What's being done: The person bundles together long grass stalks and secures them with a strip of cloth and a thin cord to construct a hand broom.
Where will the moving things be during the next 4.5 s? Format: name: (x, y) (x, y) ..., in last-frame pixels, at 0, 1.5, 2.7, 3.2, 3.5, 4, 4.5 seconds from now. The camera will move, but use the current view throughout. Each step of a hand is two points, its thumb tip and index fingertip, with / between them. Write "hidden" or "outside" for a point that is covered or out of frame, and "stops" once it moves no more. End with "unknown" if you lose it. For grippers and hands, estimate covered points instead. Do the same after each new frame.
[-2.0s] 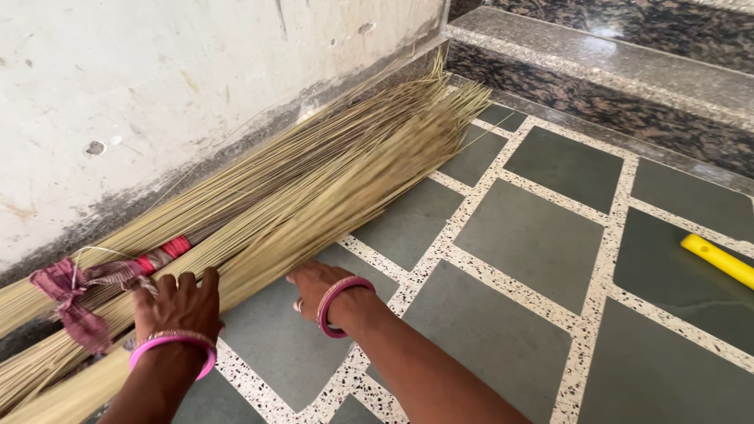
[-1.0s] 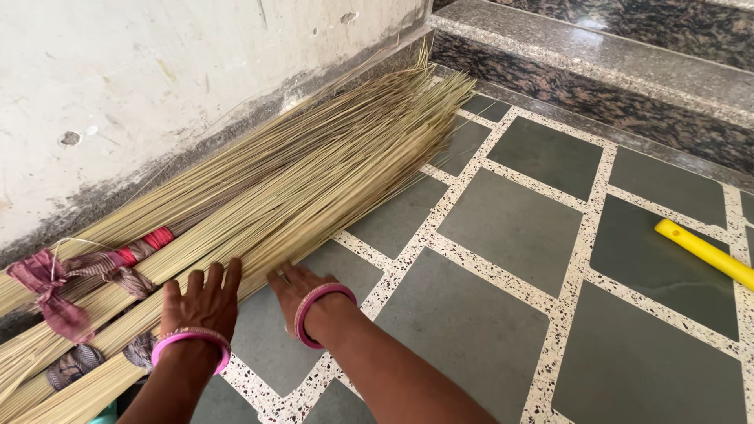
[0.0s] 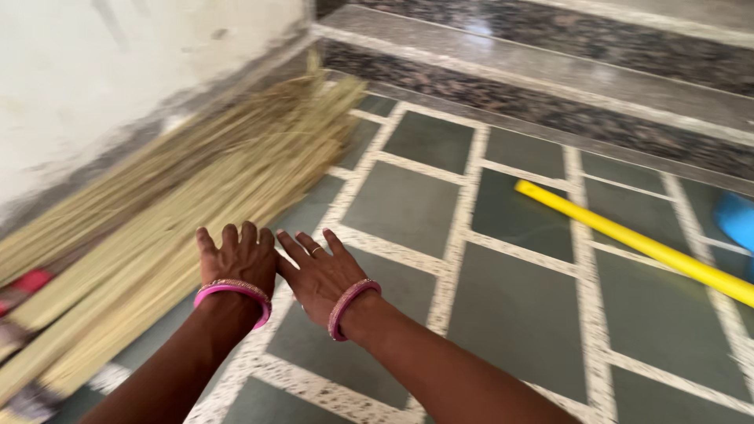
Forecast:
left hand: (259, 272)/(261, 235) outside outside outside outside outside outside
right hand: (303, 284)/(275, 249) outside outside outside outside outside outside

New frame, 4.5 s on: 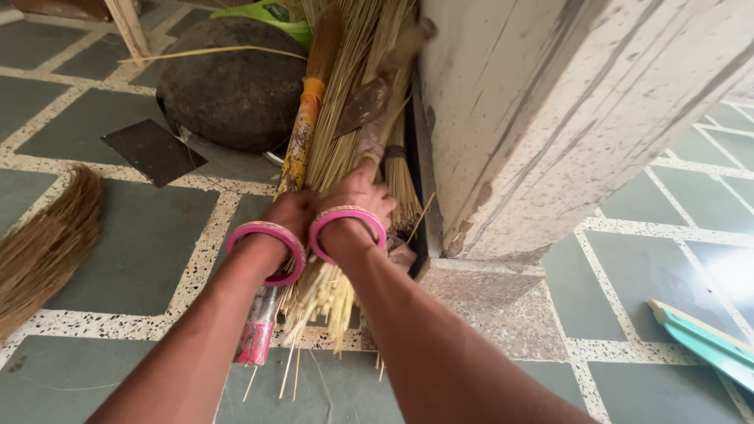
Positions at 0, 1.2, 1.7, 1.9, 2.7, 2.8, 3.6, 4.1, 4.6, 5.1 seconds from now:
grass bundle tied with pale pink cloth: (371, 139) (295, 103) (161, 130) (79, 161) hidden hidden hidden hidden hidden hidden
metal scraper with wooden handle: (381, 85) (246, 105) (246, 105) (246, 105) (246, 105) (246, 105) hidden hidden hidden hidden
left hand: (319, 212)/(329, 212) (222, 279)/(194, 236) outside outside unknown
right hand: (315, 207)/(371, 175) (221, 186)/(229, 197) (59, 201)/(83, 209) outside unknown

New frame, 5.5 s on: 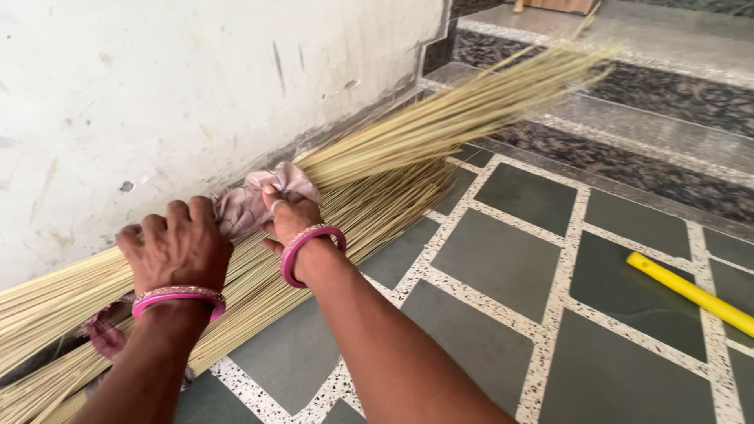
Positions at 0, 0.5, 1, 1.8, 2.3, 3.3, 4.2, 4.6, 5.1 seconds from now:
grass bundle tied with pale pink cloth: (265, 198) (207, 213) (238, 276) (231, 283) (215, 294) (215, 294) hidden hidden hidden
left hand: (218, 242)/(199, 217) (165, 254)/(146, 233) (208, 301)/(219, 285) (192, 316)/(199, 279) (299, 280)/(293, 242) (596, 267)/(592, 266) outside outside outside
right hand: (263, 189)/(264, 200) (200, 208)/(202, 212) (238, 271)/(244, 262) (218, 310)/(251, 272) (330, 294)/(351, 254) (623, 268)/(624, 258) outside outside outside

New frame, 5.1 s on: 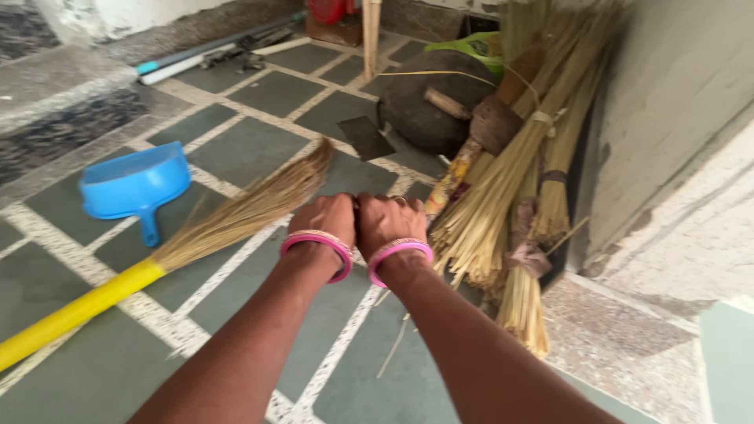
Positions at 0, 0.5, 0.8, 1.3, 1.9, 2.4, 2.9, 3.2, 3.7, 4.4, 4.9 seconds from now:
grass bundle tied with white cloth: (542, 120) (542, 120) (542, 120) (542, 120) (528, 106) (526, 110) (509, 126) (488, 136) (479, 127) (436, 141) (404, 151)
left hand: (340, 214)/(343, 215) (362, 211)/(361, 204) (416, 197)/(416, 197) (462, 206)/(458, 184) (456, 185)/(464, 186) (457, 188)/(454, 201) (419, 232)/(418, 224) (409, 239)/(369, 229) (375, 235)/(364, 211) (345, 256)/(322, 203) (279, 245)/(275, 209)
right hand: (355, 215)/(357, 209) (368, 205)/(380, 187) (421, 196)/(429, 171) (466, 186)/(469, 169) (453, 182)/(484, 147) (479, 154)/(488, 149) (445, 185)/(441, 208) (410, 209)/(405, 218) (402, 188)/(395, 200) (349, 203)/(345, 214) (413, 162)/(397, 183)

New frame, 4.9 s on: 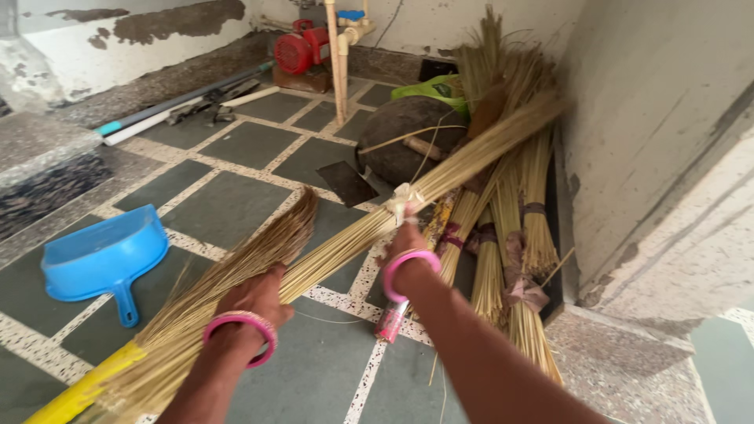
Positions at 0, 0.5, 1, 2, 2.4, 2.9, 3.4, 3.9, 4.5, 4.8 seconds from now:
grass bundle tied with white cloth: (405, 203) (357, 213) (293, 221) outside outside hidden hidden hidden hidden hidden
left hand: (286, 313)/(278, 273) (227, 350)/(219, 299) (160, 388)/(149, 324) outside unknown
right hand: (413, 210)/(397, 231) (366, 188)/(355, 201) (293, 192)/(287, 207) outside outside unknown

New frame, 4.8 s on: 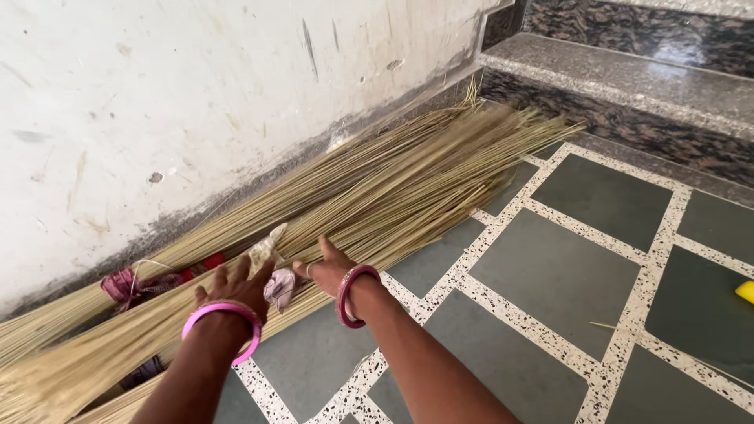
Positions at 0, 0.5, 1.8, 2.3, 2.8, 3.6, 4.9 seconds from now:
single bent grass stalk: (695, 360) (695, 360) outside outside (659, 178) (525, 105) (394, 117)
left hand: (262, 305)/(272, 254) (360, 291)/(366, 255) (647, 377)/(647, 368) (609, 296)/(608, 289) (430, 234)/(429, 233) (348, 237)/(349, 240) (280, 247)/(280, 237)
right hand: (293, 265)/(325, 236) (375, 299)/(401, 254) (698, 395)/(682, 371) (686, 308)/(678, 314) (503, 264)/(484, 202) (385, 216)/(401, 199) (303, 238)/(290, 237)

